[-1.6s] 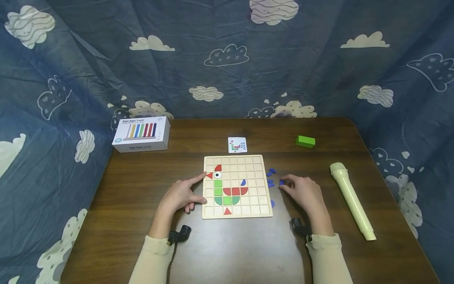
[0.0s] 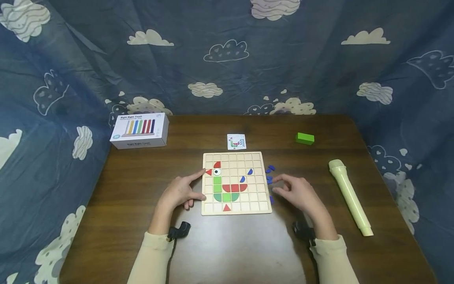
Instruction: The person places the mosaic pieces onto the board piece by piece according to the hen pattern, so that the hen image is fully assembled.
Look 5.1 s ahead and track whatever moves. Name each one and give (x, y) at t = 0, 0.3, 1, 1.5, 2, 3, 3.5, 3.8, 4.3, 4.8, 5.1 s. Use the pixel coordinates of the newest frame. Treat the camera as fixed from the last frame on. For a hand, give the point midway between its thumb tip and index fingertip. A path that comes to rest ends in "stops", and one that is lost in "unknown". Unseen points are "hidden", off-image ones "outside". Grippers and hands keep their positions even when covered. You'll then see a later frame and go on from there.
blue semicircle mosaic piece: (271, 200) (272, 201) (256, 177) (251, 179) stops
blue semicircle mosaic piece: (270, 182) (270, 182) (270, 182) (270, 182) (270, 182) (270, 182) (270, 183) (271, 183) (272, 185) (271, 182) (255, 188)
right hand: (277, 185) (277, 199) (264, 178) (258, 179) (259, 177) (278, 183) (278, 185) (279, 186) (278, 185) (275, 183) (261, 188)

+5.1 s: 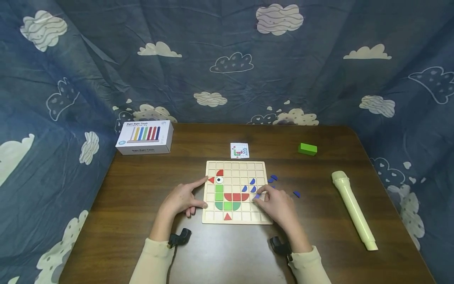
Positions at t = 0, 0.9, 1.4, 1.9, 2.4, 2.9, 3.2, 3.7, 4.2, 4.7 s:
blue semicircle mosaic piece: (272, 187) (272, 187) (272, 187) (272, 187) (271, 188) (273, 186) (278, 186) (268, 181) (262, 181) (261, 181)
right hand: (263, 196) (261, 196) (275, 188) (286, 185) (278, 188) (278, 188) (282, 188) (273, 182) (268, 181) (272, 178)

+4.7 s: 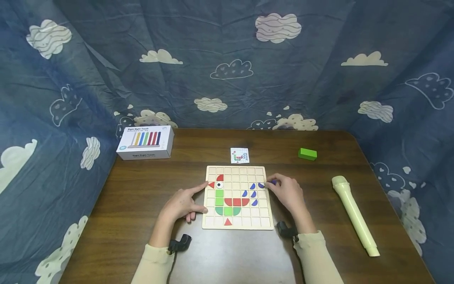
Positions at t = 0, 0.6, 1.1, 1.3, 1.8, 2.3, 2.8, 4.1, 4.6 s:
blue semicircle mosaic piece: hidden (273, 187) (262, 193) stops
blue semicircle mosaic piece: (274, 181) (274, 181) (274, 181) (274, 181) (274, 182) (275, 183) (277, 190) (263, 202) (263, 202)
right hand: (272, 182) (280, 187) (270, 193) (269, 193) (283, 181) (284, 184) (284, 190) (296, 194) (304, 197)

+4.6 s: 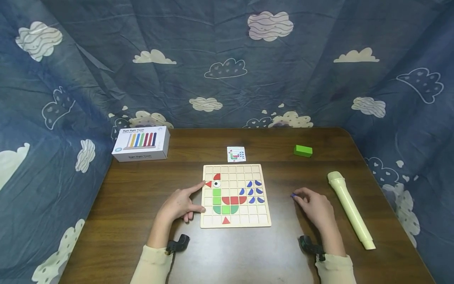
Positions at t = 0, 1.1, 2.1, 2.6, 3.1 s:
blue semicircle mosaic piece: (293, 195) (283, 187) (261, 209) (261, 208) hidden
right hand: (300, 193) (291, 190) (269, 209) (269, 207) unknown

